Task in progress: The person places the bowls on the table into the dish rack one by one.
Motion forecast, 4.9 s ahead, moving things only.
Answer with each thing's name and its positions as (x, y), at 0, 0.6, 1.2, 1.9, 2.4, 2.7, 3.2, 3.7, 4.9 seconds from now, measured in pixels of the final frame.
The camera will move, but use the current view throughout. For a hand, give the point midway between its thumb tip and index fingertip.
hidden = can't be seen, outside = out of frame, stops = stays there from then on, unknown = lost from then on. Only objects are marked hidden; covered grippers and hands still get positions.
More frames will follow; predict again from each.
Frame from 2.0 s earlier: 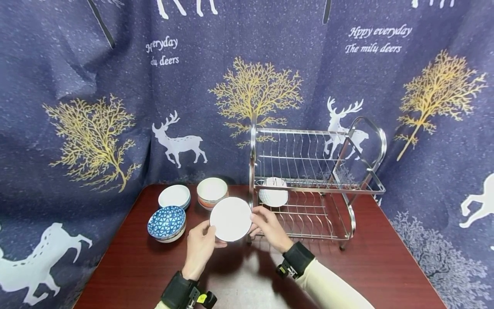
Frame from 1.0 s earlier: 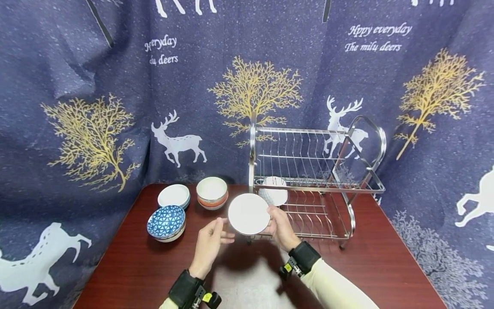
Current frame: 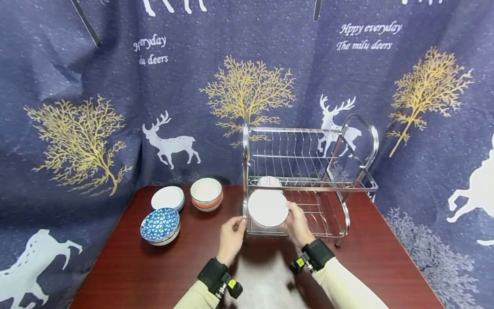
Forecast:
white bowl: (268, 208) (282, 194) (292, 187) (300, 183) (300, 181) (300, 182) (299, 183) (302, 185) (300, 189)
right hand: (280, 202) (298, 196) (305, 189) (306, 184) (303, 184) (302, 185) (299, 185) (296, 188) (297, 192)

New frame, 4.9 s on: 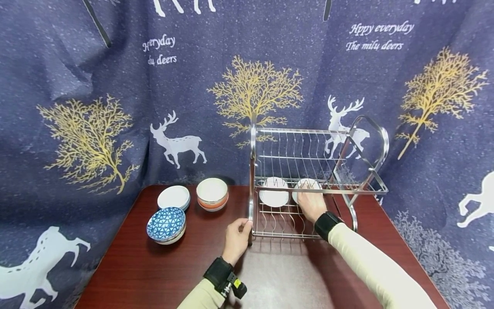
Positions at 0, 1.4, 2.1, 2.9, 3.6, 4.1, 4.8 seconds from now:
left hand: (251, 224) (250, 224) (250, 224) (248, 226) (235, 228) (216, 229) (185, 225)
right hand: (303, 193) (292, 191) (269, 199) (255, 209) (249, 215) stops

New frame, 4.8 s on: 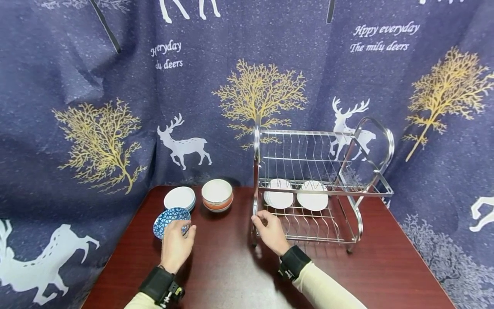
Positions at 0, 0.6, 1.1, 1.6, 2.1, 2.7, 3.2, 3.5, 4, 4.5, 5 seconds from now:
blue patterned bowl: (171, 222) (173, 222) (171, 223) (172, 223) (172, 222) (170, 221) (174, 217) (182, 216) (199, 219) (214, 225) (229, 229)
left hand: (190, 225) (163, 224) (155, 229) (152, 227) (152, 222) (149, 223) (153, 218) (161, 215) (179, 216) (195, 221) (210, 223)

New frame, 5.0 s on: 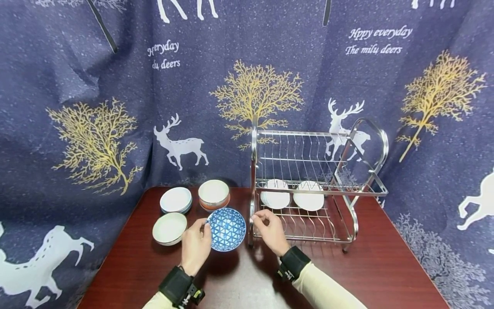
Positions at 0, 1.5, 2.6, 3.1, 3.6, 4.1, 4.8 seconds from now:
blue patterned bowl: (226, 229) (243, 226) (276, 210) (276, 206) (277, 209) (276, 213) (274, 216)
left hand: (207, 224) (225, 222) (252, 224) stops
right hand: (252, 218) (256, 219) (288, 200) (289, 202) (282, 208) (277, 213) (276, 213)

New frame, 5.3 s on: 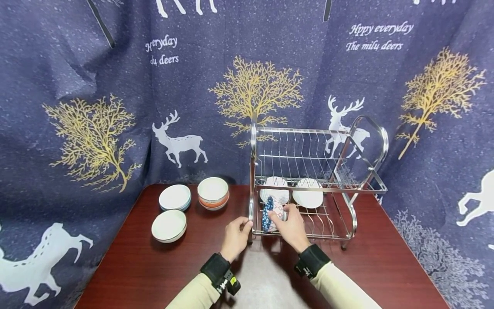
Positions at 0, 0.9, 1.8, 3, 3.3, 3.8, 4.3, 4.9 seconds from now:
left hand: (251, 225) (251, 225) (250, 227) (234, 229) (227, 229) (209, 226) (182, 222) (158, 224)
right hand: (276, 211) (276, 205) (264, 204) (251, 207) (251, 208) (248, 213) stops

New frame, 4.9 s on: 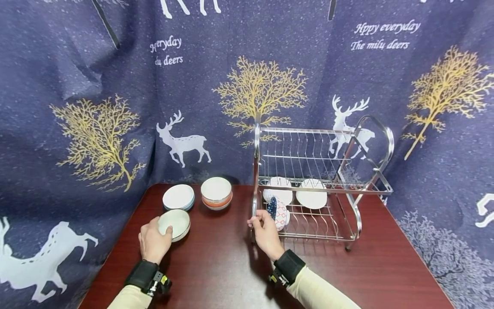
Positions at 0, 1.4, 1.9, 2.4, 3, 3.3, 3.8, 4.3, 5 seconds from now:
pale green bowl: (174, 225) (173, 225) (178, 227) (193, 223) (211, 225) (219, 228) (228, 230) (232, 229) (234, 230)
left hand: (162, 224) (159, 235) (166, 234) (182, 230) (198, 230) (205, 232) (214, 232) (217, 230) (220, 230)

